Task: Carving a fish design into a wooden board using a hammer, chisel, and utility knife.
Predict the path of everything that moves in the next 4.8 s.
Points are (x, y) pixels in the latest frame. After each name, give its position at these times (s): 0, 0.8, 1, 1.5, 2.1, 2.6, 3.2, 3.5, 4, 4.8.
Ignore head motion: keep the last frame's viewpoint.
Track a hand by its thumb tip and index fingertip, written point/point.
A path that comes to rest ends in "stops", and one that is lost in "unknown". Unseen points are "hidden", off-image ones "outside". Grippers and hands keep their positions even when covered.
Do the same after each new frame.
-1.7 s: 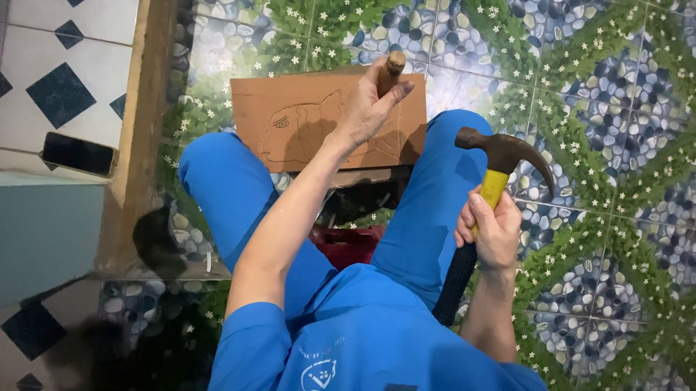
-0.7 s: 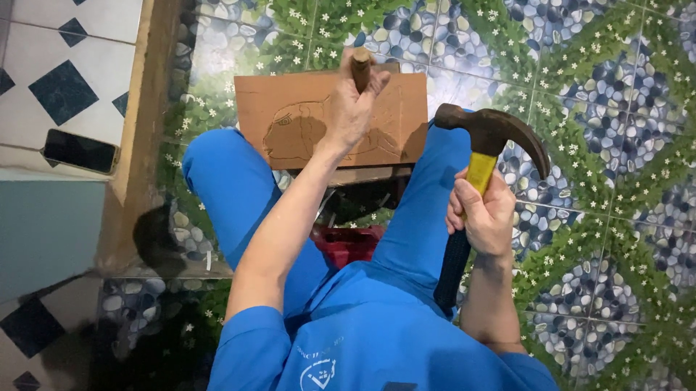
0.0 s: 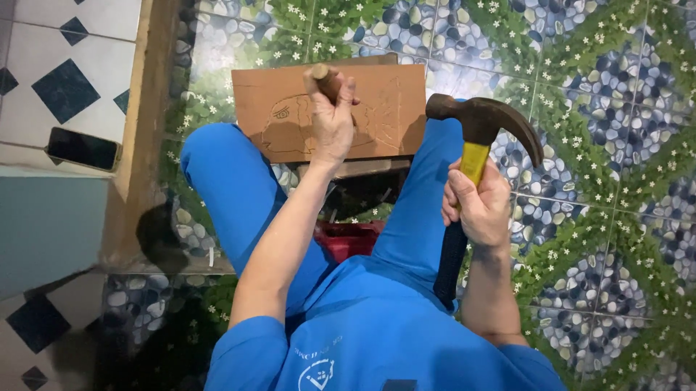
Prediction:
claw hammer with yellow and black handle: (470, 175) (468, 176) (465, 174) (460, 173) (447, 168) (430, 127) (406, 106) (400, 105) (391, 107) (401, 111)
wood-handled chisel: (332, 88) (332, 106) (331, 106) (334, 106) (337, 110) (346, 106) (350, 105) (351, 108) (349, 114) (351, 114)
left hand: (350, 81)/(334, 74) (345, 91)/(336, 87) (346, 93)/(338, 92) (349, 95)/(340, 93) (352, 102)/(340, 97) (364, 97)/(357, 97) (366, 95)/(359, 100) (363, 99)/(360, 87) (365, 103)/(355, 82) (357, 105)/(356, 85)
right hand: (454, 172)/(453, 172) (451, 172)/(446, 169) (448, 172)/(443, 169) (444, 171)/(439, 170) (430, 171)/(425, 171) (412, 131)/(420, 139) (398, 134)/(386, 102) (407, 133)/(401, 116) (399, 128)/(398, 124) (409, 136)/(404, 126)

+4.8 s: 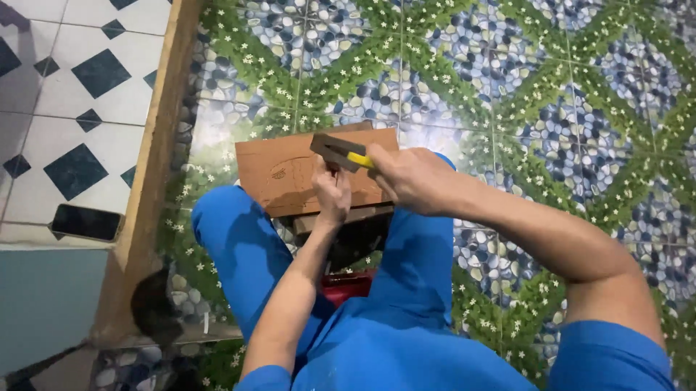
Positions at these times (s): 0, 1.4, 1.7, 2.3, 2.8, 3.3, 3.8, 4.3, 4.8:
claw hammer with yellow and black handle: (371, 165) (432, 209) (436, 206) (458, 207) (458, 209) (460, 208) (462, 212) (466, 216) (466, 217)
wood-handled chisel: (333, 172) (335, 194) (361, 226) (390, 192) (389, 191) (390, 193) (390, 189) (387, 183) (383, 179)
left hand: (337, 164)/(335, 148) (351, 203)/(337, 172) (373, 236)/(368, 220) (407, 203)/(417, 191) (401, 200)/(414, 190) (422, 199)/(418, 186) (418, 191)/(417, 190) (414, 187)/(410, 183) (407, 179)/(405, 175)
right hand: (380, 184)/(375, 176) (419, 199)/(415, 196) (426, 195)/(420, 195) (455, 196)/(446, 197) (456, 197)/(446, 198) (456, 197)/(447, 197) (458, 202)/(449, 202) (459, 207)/(451, 207) (458, 210)/(450, 209)

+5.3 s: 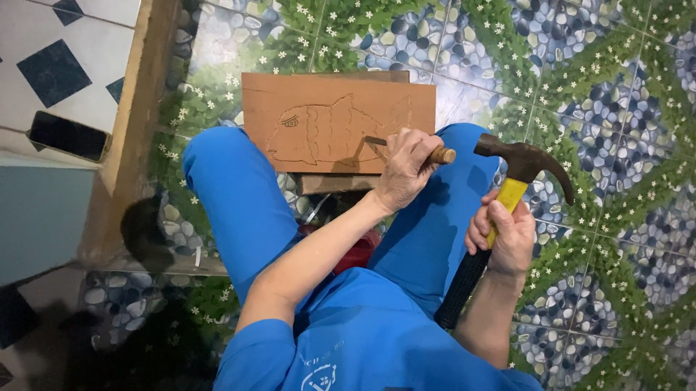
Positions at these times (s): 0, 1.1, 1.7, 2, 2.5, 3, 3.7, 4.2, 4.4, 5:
claw hammer with yellow and black handle: (502, 213) (505, 211) (499, 192) (517, 196) (499, 202) (506, 209) (499, 209) (500, 208) (499, 209) (511, 218)
wood-handled chisel: (414, 149) (412, 140) (413, 129) (412, 128) (422, 138) (415, 137) (415, 165) (415, 159) (412, 157) (409, 150)
left hand: (443, 156)/(443, 147) (431, 139)/(434, 136) (433, 125)/(433, 123) (433, 124)/(429, 121) (446, 141)/(456, 132) (427, 137)/(444, 134) (454, 174)/(427, 175) (456, 162)/(426, 169) (454, 157)/(426, 165) (447, 145)/(420, 157)
right hand: (495, 203)/(484, 200) (488, 209)/(483, 210) (485, 186)/(480, 200) (502, 181)/(492, 197) (492, 189)/(486, 193) (499, 201)/(492, 204) (492, 199)/(485, 202) (491, 200)/(485, 202) (490, 199)/(484, 203) (497, 207)/(490, 208)

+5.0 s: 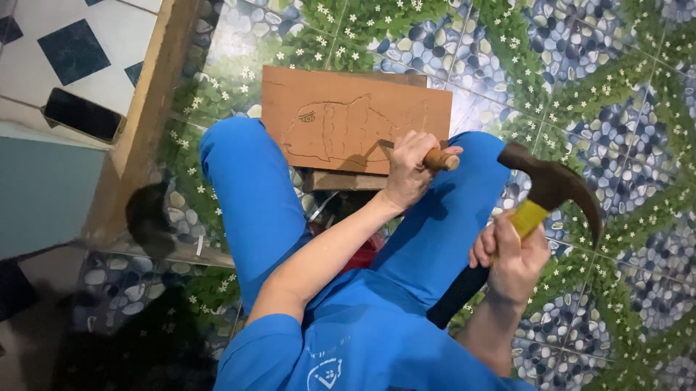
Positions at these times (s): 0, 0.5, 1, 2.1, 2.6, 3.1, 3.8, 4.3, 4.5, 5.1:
claw hammer with yellow and black handle: (519, 228) (502, 226) (502, 236) (471, 203) (470, 201) (468, 199) (467, 191) (465, 189) (466, 188) (476, 191)
wood-handled chisel: (422, 154) (419, 150) (421, 153) (366, 176) (369, 166) (370, 173) (381, 195) (378, 192) (387, 217) (431, 174)
left hand: (460, 152)/(432, 162) (456, 145)/(428, 163) (459, 147)/(431, 163) (369, 186)/(375, 171) (381, 168)/(376, 135) (384, 179)/(376, 140) (392, 199)/(383, 152) (391, 198)/(379, 150) (409, 220)/(408, 194) (464, 192)/(448, 181)
right hand: (505, 216)/(498, 217) (487, 220)/(478, 225) (486, 227)/(474, 238) (463, 190)/(459, 191) (460, 190)/(456, 192) (459, 189)/(454, 192) (456, 182)/(452, 187) (453, 180)/(450, 185) (455, 180)/(452, 184) (474, 181)/(463, 185)

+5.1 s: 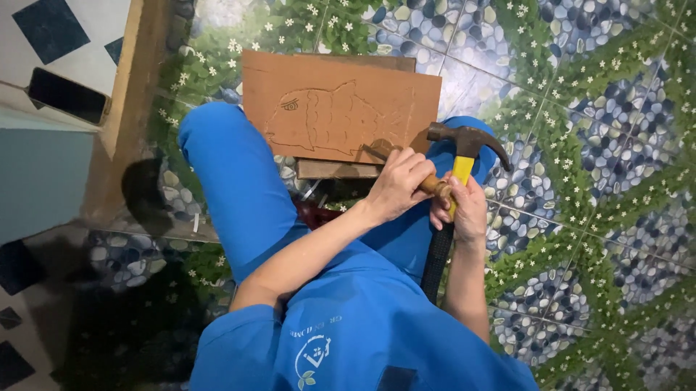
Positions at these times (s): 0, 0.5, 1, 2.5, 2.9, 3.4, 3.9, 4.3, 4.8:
claw hammer with yellow and black handle: (456, 188) (455, 189) (452, 188) (446, 200) (445, 199) (444, 199) (452, 198) stops
wood-handled chisel: (411, 172) (408, 166) (394, 183) (294, 69) (304, 58) (308, 69) (392, 131) (396, 130) (392, 138)
left hand: (442, 190)/(427, 179) (444, 177)/(423, 173) (428, 190)/(405, 196) (269, 21)/(275, 34) (306, 43)/(288, 25) (316, 46)/(305, 48) (415, 143)/(429, 133) (421, 147)/(430, 135) (421, 144)/(421, 143)
right hand: (454, 178)/(444, 181) (451, 178)/(442, 179) (448, 178)/(438, 181) (438, 190)/(433, 193) (438, 189)/(431, 191) (437, 189)/(431, 191) (448, 188)/(439, 189) (454, 189)/(444, 188) (455, 188)/(445, 188)

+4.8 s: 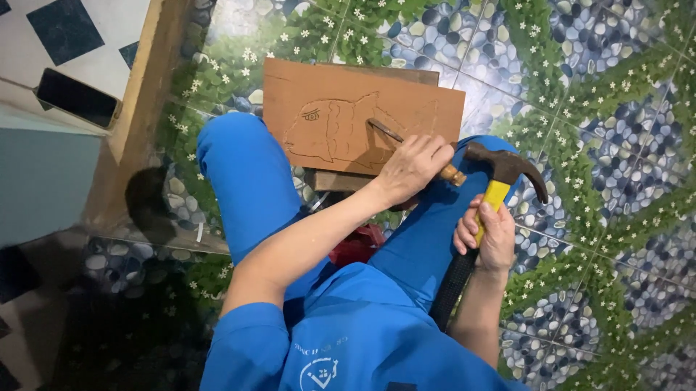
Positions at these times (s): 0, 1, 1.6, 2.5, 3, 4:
claw hammer with yellow and black handle: (484, 213) (508, 228) (507, 226) (507, 207) (505, 203) (512, 209)
wood-handled chisel: (418, 150) (431, 131) (430, 127) (428, 121) stops
left hand: (448, 156)/(448, 156) (456, 139)/(463, 131) (453, 134)/(460, 129) (457, 131)/(460, 121) (455, 126)/(461, 120) (453, 121)/(456, 122)
right hand: (483, 204)/(472, 203) (509, 220)/(493, 218) (507, 221)/(492, 217) (504, 197)/(489, 196) (510, 192)/(496, 194) (501, 200)/(487, 204)

